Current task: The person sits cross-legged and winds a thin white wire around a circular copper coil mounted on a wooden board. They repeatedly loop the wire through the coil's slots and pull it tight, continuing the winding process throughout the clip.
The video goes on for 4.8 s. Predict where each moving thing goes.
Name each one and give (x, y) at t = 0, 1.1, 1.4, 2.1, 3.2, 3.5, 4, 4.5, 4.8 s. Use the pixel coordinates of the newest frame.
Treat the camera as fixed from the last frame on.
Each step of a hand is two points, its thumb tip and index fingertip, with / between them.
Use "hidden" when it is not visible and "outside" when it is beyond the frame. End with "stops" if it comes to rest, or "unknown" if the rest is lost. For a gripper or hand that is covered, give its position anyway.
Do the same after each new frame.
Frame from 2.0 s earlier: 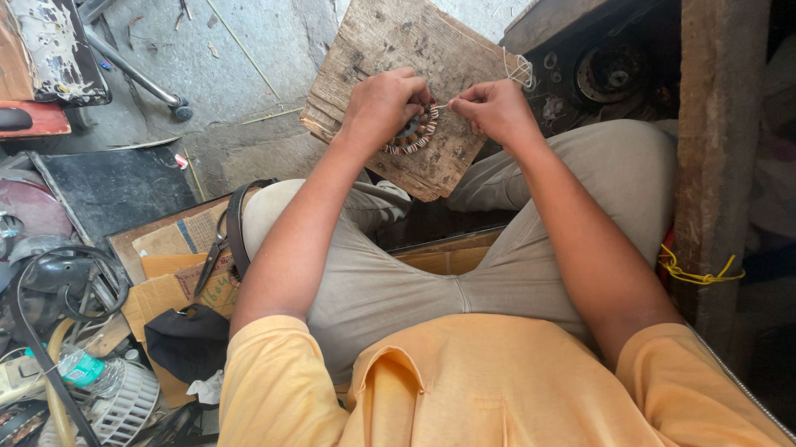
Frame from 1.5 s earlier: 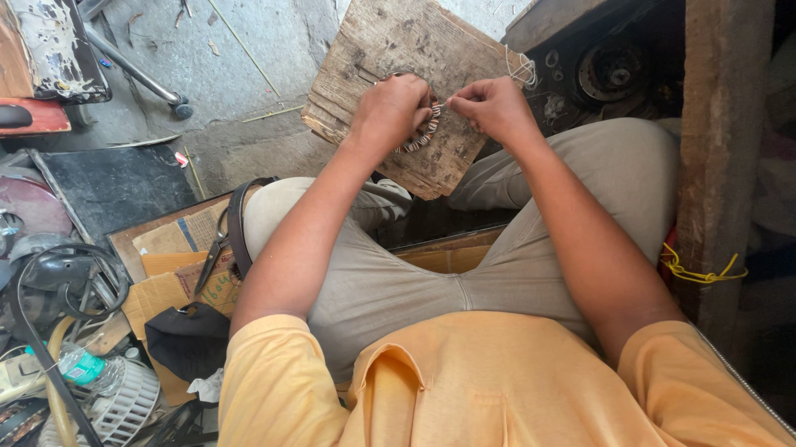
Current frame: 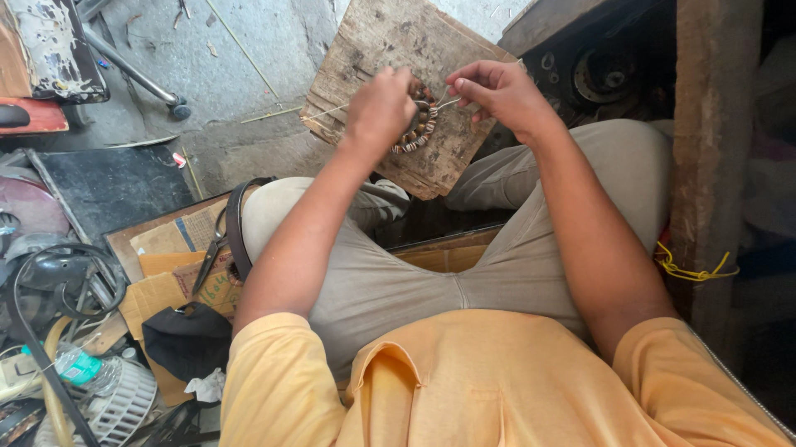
thin white string: (445, 104) (398, 94) (393, 99) (418, 106) (370, 89) (371, 88) (370, 92) (370, 88) (374, 76)
left hand: (399, 95)/(401, 84) (117, 27)/(105, 10) (262, 26)/outside (387, 99)/(382, 104) (287, 78)/(284, 86) (293, 77)/(293, 82) (297, 83)/(297, 86) (293, 76)/(293, 86) (334, 65)/(337, 74)
right hand: (458, 84)/(450, 83) (461, 84)/(457, 86) (464, 73)/(454, 81) (467, 67)/(452, 80) (438, 110)/(439, 103) (439, 113)/(438, 105) (439, 116)/(434, 108) (438, 100)/(431, 89) (415, 126)/(405, 107)

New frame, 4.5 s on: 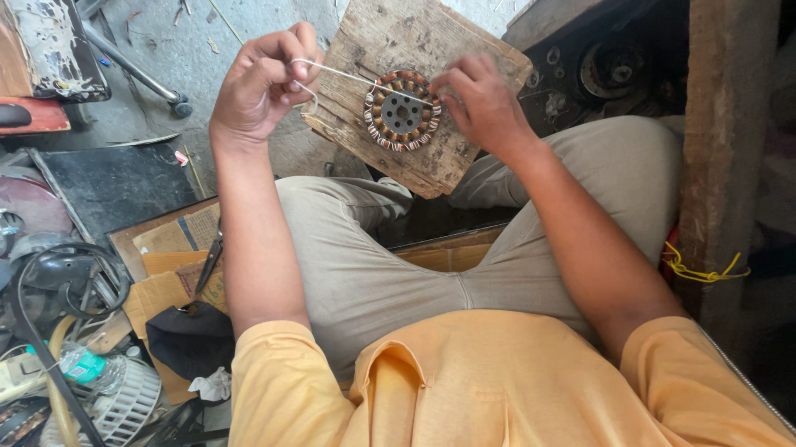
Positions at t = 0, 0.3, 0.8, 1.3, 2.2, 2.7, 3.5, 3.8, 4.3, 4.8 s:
thin white string: (371, 83) (375, 71) (451, 46) (472, 71) (452, 84) (441, 92) (449, 106) stops
left hand: (292, 71)/(293, 82) (334, 60)/(337, 69) (347, 27)/(351, 34) (440, 69)/(431, 68) (437, 81)/(427, 79) (433, 79)/(423, 79) (432, 77)/(423, 77) (435, 81)/(424, 81) (420, 80)/(409, 79) (420, 94)/(413, 85)
right hand: (440, 95)/(433, 84) (417, 122)/(406, 103) (552, 49)/(545, 58) (508, 49)/(502, 31) (458, 70)/(460, 72) (439, 89)/(445, 85) (449, 81)/(450, 54) (451, 76)/(455, 71) (467, 84)/(470, 77) (469, 91)/(471, 85)

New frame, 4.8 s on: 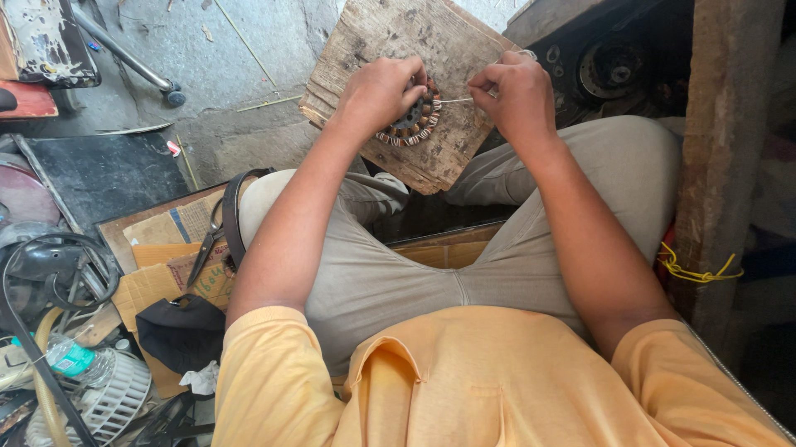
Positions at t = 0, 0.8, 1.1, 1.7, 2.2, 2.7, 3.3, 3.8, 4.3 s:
thin white string: (458, 101) (454, 101) (452, 99) (450, 100) (448, 100) (411, 84) (445, 97) (411, 89) (399, 86)
left hand: (423, 90)/(416, 81) (419, 101)/(416, 92) (419, 101)/(415, 92) (425, 106)/(418, 95) (427, 101)/(419, 95) outside (409, 93)/(411, 73) (326, 66)/(334, 81) outside/(132, 1)
right hand: (472, 89)/(475, 82) (469, 101)/(474, 97) (466, 102)/(469, 98) (462, 104)/(467, 98) (461, 99)/(465, 89) (490, 68)/(490, 61) (474, 75)/(474, 70) (474, 81)/(474, 75) (468, 85)/(468, 81)

